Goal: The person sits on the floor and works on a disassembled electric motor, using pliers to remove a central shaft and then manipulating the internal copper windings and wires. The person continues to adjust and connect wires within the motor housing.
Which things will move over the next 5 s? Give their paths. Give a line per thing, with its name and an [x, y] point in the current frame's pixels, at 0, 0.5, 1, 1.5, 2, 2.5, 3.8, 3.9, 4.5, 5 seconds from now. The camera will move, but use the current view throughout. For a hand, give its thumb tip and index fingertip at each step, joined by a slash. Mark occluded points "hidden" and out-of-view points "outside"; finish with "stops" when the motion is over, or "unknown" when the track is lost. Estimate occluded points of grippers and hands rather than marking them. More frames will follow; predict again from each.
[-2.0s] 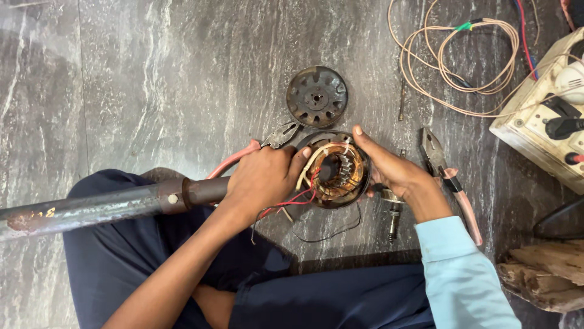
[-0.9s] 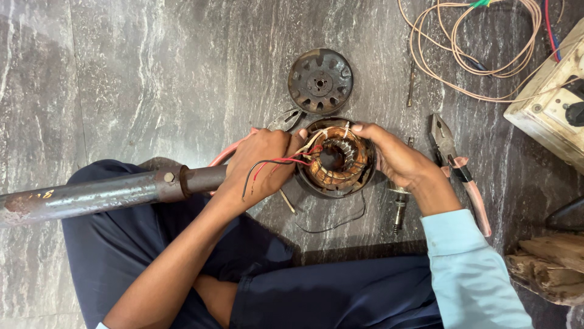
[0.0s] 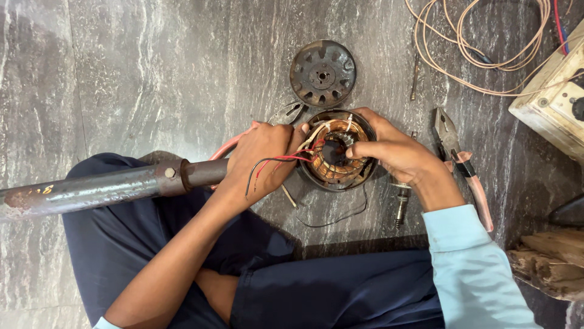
open fan motor with copper windings on a metal pole: [338, 151] [337, 138] [334, 127] [332, 125] [330, 124] [330, 129] [336, 139] [335, 138] [333, 137] [335, 131]
left hand: [305, 135]/[292, 144] [305, 127]/[286, 136] [300, 126]/[283, 126] [306, 131]/[285, 113] [308, 135]/[284, 116] [309, 132]/[287, 120] [307, 122]/[287, 141] [306, 122]/[287, 141] [304, 122]/[287, 142] [298, 113]/[284, 134]
right hand: [354, 147]/[344, 115] [360, 130]/[345, 96] [367, 121]/[346, 85] [368, 114]/[352, 86] [367, 114]/[351, 87] [365, 110]/[348, 91] [362, 112]/[341, 99] [362, 112]/[341, 99] [359, 110]/[340, 99] [355, 99]/[343, 94]

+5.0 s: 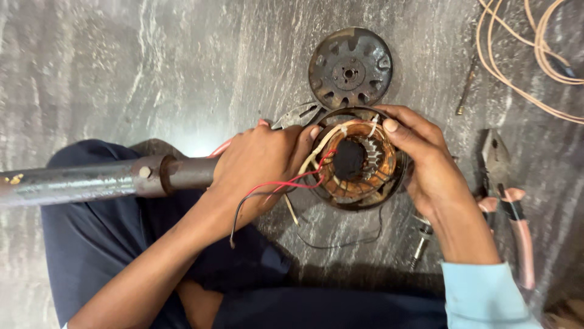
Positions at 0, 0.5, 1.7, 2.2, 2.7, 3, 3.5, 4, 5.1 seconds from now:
open fan motor with copper windings on a metal pole: [356, 159] [355, 150] [353, 160] [343, 170] [347, 164] [349, 165] [346, 160] stops
left hand: [315, 134]/[295, 152] [315, 117]/[300, 140] [318, 140]/[291, 149] [316, 153]/[289, 160] [313, 140]/[293, 155] [316, 148]/[294, 152] [318, 147]/[292, 151] [318, 148]/[292, 154] [311, 151]/[293, 147]
right hand: [386, 124]/[373, 112] [384, 115]/[376, 104] [343, 151]/[363, 108] [339, 165]/[334, 120] [345, 154]/[339, 109] [352, 134]/[342, 108] [354, 126]/[342, 118] [339, 132]/[337, 123] [372, 113]/[365, 107]

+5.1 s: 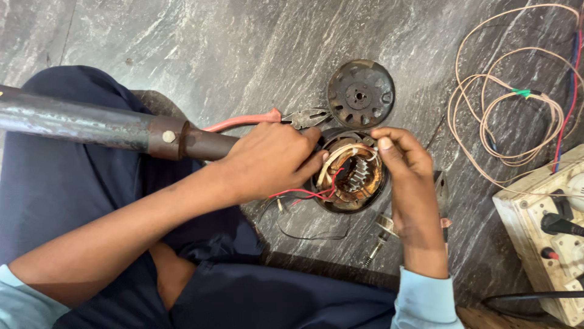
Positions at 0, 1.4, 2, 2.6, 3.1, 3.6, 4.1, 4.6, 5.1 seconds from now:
open fan motor with copper windings on a metal pole: [349, 171] [342, 181] [345, 172] [347, 171] [355, 173] [344, 177] stops
left hand: [324, 156]/[305, 148] [326, 152]/[329, 152] [323, 147]/[322, 164] [322, 145]/[314, 162] [320, 148]/[320, 157] [313, 141]/[317, 147] [310, 139]/[315, 150] [316, 150]/[313, 155] [317, 157]/[318, 158]
right hand: [380, 140]/[375, 133] [371, 140]/[354, 138] [404, 135]/[373, 133] [411, 136]/[378, 135] [381, 162]/[373, 142] [380, 190]/[379, 180] [377, 182]/[377, 173] [376, 185]/[380, 181] [376, 177]/[376, 170]

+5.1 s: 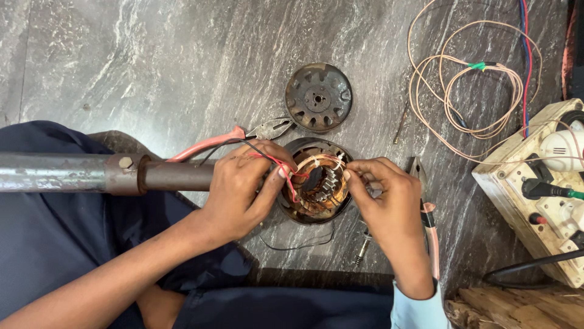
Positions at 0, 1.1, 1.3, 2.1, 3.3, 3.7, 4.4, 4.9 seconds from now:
open fan motor with copper windings on a metal pole: [315, 181] [315, 183] [315, 183] [317, 183] [320, 176] [318, 175] [316, 168] [318, 166]
left hand: [284, 169]/[285, 169] [282, 171]/[282, 171] [283, 170]/[283, 170] [289, 173]/[290, 164] [285, 183]/[286, 171] [297, 185]/[291, 169] [291, 179]/[295, 159] [282, 190]/[298, 158]
right hand: [350, 174]/[349, 167] [357, 173]/[357, 172] [356, 172]/[352, 167] [357, 171]/[350, 164] [359, 146]/[338, 139] [356, 148]/[338, 138] [355, 150]/[341, 134] [356, 149]/[342, 131]

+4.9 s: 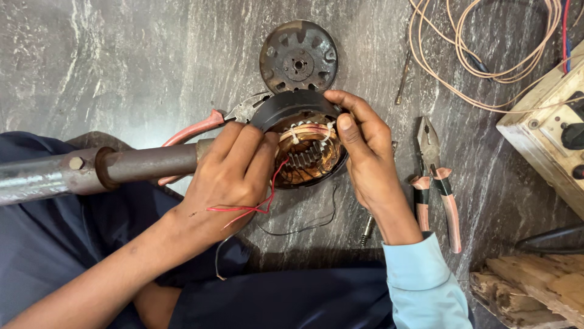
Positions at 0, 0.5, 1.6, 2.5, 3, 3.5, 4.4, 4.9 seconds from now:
left hand: [262, 172]/[272, 133] [272, 153]/[271, 137] [275, 156]/[272, 144] [273, 154]/[272, 140] stops
right hand: [341, 114]/[327, 95] [350, 138]/[347, 122] [341, 155]/[345, 151] [338, 153]/[341, 147] [344, 151]/[344, 151] [343, 149]/[345, 147] [342, 154]/[342, 145] [338, 137]/[340, 131]

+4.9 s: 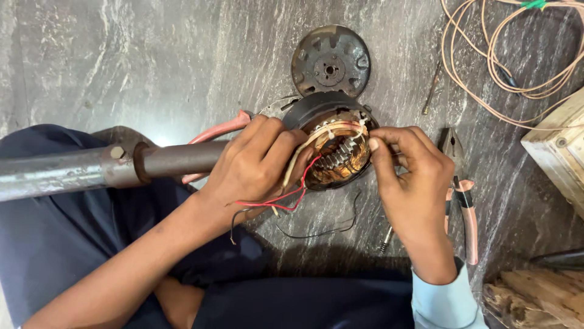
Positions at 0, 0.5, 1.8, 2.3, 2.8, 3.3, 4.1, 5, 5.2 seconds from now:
left hand: [308, 154]/[303, 138] [313, 160]/[286, 163] [313, 159]/[284, 161] [307, 156]/[286, 161] [311, 154]/[284, 164] [311, 156]/[285, 159] [307, 153]/[284, 148] stops
right hand: [375, 140]/[377, 134] [381, 144]/[384, 147] [376, 138]/[376, 137] [377, 142]/[381, 143] [378, 146]/[384, 146] [383, 146]/[386, 148] [412, 143]/[408, 144] [388, 145]/[390, 137] [391, 146]/[385, 147]

